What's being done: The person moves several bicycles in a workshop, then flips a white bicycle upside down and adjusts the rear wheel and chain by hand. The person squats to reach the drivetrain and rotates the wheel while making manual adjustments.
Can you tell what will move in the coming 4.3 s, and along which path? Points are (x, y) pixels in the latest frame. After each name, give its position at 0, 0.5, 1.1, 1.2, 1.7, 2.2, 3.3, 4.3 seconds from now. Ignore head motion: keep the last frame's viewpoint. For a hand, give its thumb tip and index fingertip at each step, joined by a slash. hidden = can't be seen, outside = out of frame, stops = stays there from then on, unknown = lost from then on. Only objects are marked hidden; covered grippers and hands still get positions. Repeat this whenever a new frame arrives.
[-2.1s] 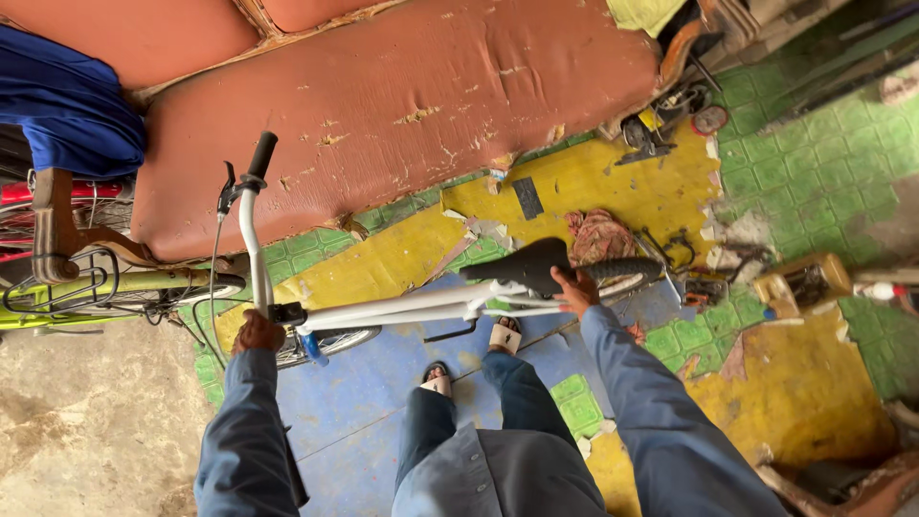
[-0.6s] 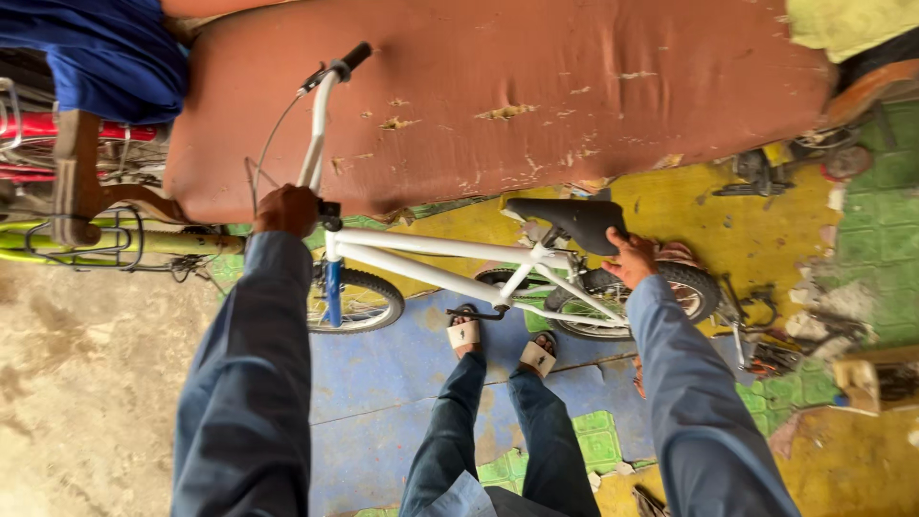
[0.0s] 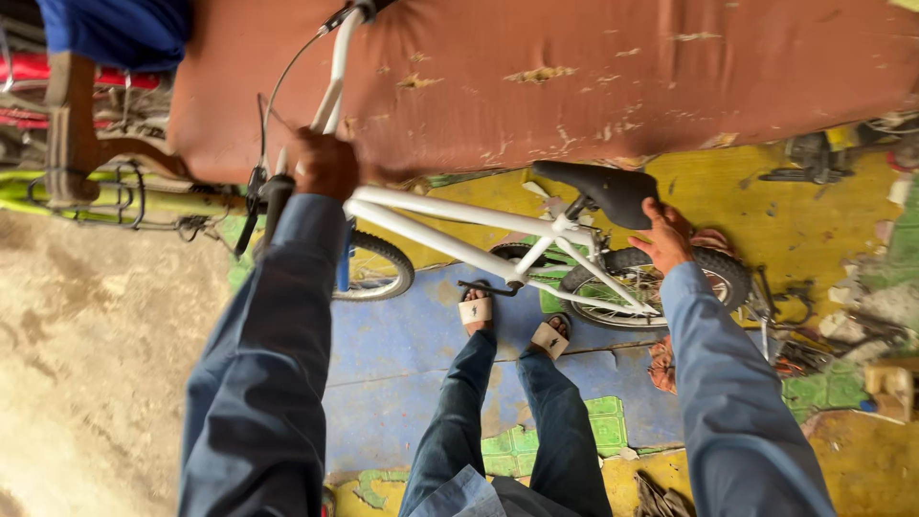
white bicycle: (481, 241) (471, 232) (471, 239) (471, 233) (478, 235) (497, 263) (513, 439) (545, 502)
left hand: (352, 133)/(340, 129) (380, 250)/(363, 251) (362, 249)/(331, 247) (364, 251)/(334, 249) (372, 250)/(355, 254) (357, 299)/(349, 293) outside outside
right hand: (643, 184)/(643, 189) (539, 266)/(562, 260) (518, 230)/(522, 231) (521, 225)/(522, 226) (530, 225)/(538, 231) (554, 246)/(561, 257) (587, 404)/(595, 435) (588, 494)/(598, 515)

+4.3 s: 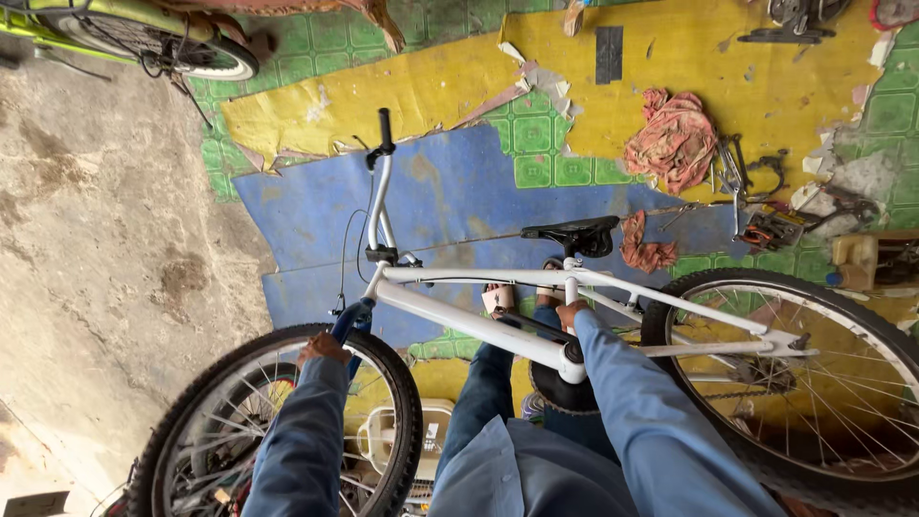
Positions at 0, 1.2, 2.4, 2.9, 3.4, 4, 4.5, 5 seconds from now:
white bicycle: (503, 316) (510, 277) (532, 239) (544, 228) (540, 239) stops
left hand: (346, 351)/(328, 343) (357, 291)/(344, 286) (387, 237)/(371, 241) (398, 157)/(378, 145) (243, 327)/(259, 322) (271, 304)/(272, 311) (274, 305)/(263, 315) (244, 304)/(245, 313)
right hand: (545, 305)/(554, 329) (550, 258)/(555, 270) (574, 184)/(579, 185) (598, 239)/(611, 228) (706, 289)/(732, 241) (731, 272)/(727, 237) (721, 254)/(719, 230) (729, 285)/(740, 262)

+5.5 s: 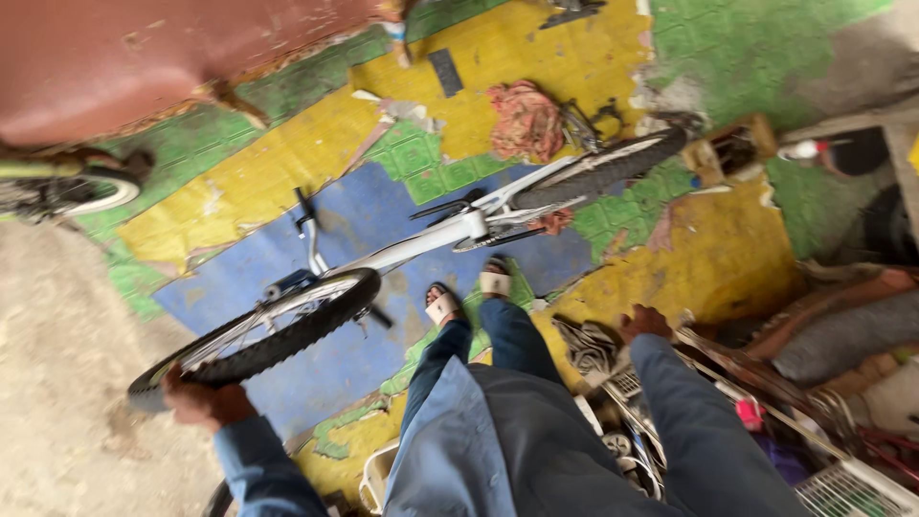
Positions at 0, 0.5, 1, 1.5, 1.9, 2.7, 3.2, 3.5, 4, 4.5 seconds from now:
left hand: (164, 376)/(172, 363) (156, 362)/(169, 370) (335, 348)/(327, 367) (502, 227)/(504, 232) (587, 175)/(570, 184) (753, 313)/(738, 307) (761, 331)/(762, 329) (778, 296)/(770, 297) (654, 226)/(645, 233) (590, 217)/(582, 222)
right hand: (620, 312)/(635, 309) (628, 299)/(643, 295) (715, 281)/(724, 279) (754, 233)/(766, 236) (758, 186)/(765, 178) (831, 259)/(815, 264) (848, 259)/(846, 262) (832, 209)/(826, 211) (714, 116)/(715, 112) (633, 131)/(636, 124)

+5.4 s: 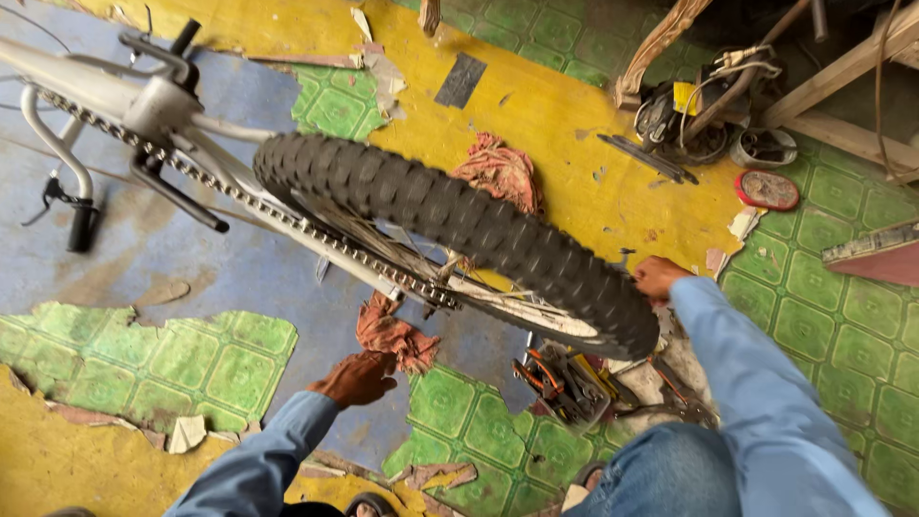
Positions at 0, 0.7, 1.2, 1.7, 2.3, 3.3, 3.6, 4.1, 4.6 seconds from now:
large crumpled red rag: (497, 175) (497, 175) (497, 175) (497, 175) (530, 191) (678, 236) (718, 237) (709, 240) (709, 240)
dark curved brake caliper: (629, 266) (709, 417) (678, 397) hidden hidden (653, 402) stops
left hand: (395, 378)/(391, 366) (398, 412)/(395, 399) (396, 410)/(389, 397) (389, 407)/(381, 397) (381, 405)/(373, 397) (398, 387)/(395, 371) (397, 390)/(392, 376) (404, 383)/(401, 363) (434, 357)/(417, 348)
right hand: (629, 284)/(634, 293) (723, 422)/(728, 429) (674, 410)/(677, 405) (538, 248)/(543, 227) (544, 244)/(538, 219) (698, 222)/(713, 245) (708, 245)/(739, 227) (589, 317)/(580, 297) (594, 301)/(596, 278)

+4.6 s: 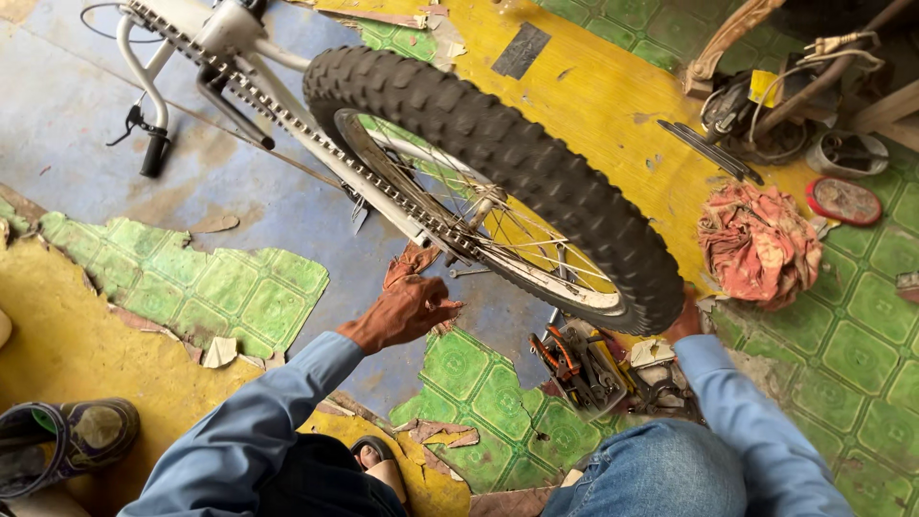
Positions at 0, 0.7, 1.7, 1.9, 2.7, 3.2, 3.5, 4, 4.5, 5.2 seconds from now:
white bicycle: (388, 158) (401, 156) (403, 159) (402, 158) (405, 171) (404, 173) (406, 172) (406, 181) (413, 177) (414, 179)
metal wrench: hidden hidden hidden hidden hidden (558, 256) (558, 256) (601, 218) (665, 160) (540, 191)
left hand: (454, 314)/(439, 303) (458, 271)/(453, 267) (458, 268)/(456, 270) (458, 268)/(456, 273) (457, 272)/(453, 275) (456, 274)/(453, 277) (455, 276)/(454, 278) (459, 275)/(459, 271) (460, 275)/(455, 279) (459, 274)/(463, 268)
right hand: (625, 286)/(631, 264) (639, 195)/(626, 180) (634, 179)/(624, 179) (642, 123)/(629, 126) (603, 131)/(595, 139) (584, 205)/(584, 215) (584, 197)/(584, 208) (575, 87)/(567, 110) (609, 172)/(589, 163) (533, 139)/(534, 134)

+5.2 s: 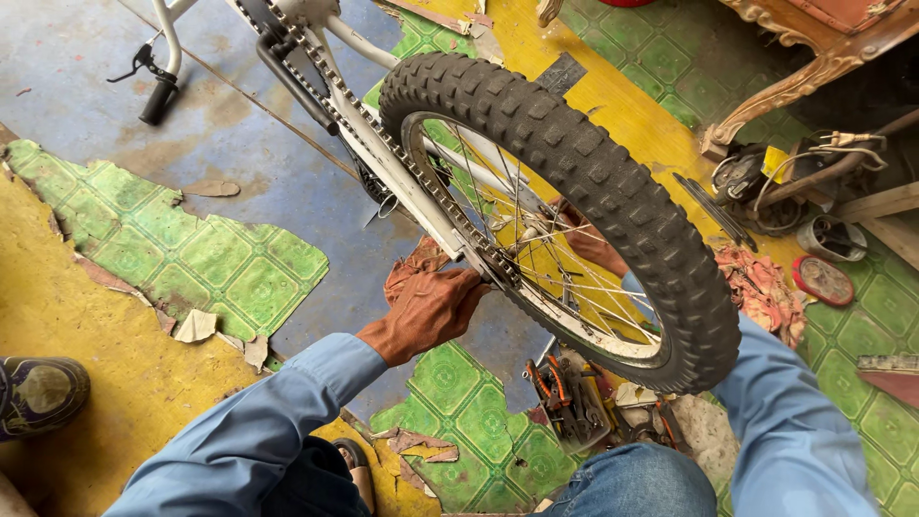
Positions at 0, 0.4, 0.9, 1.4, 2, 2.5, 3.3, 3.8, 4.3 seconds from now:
metal wrench: (563, 220) (558, 220) (559, 211) (562, 207) (834, 432) (490, 329) (489, 308) stops
left hand: (485, 291)/(487, 285) (484, 291)/(487, 284) (485, 288)/(484, 286) (483, 288)/(478, 285) (486, 293)/(477, 282) (463, 289)/(474, 275) (482, 288)/(480, 283) (484, 285)/(480, 286) (489, 281)/(483, 282)
right hand: (566, 168)/(566, 163) (564, 164)/(564, 160) (577, 173)/(577, 172) (594, 176)/(593, 179) outside/(898, 358) (510, 359)/(496, 335) (487, 315)/(479, 299) (487, 315)/(478, 318) (495, 318)/(494, 352)

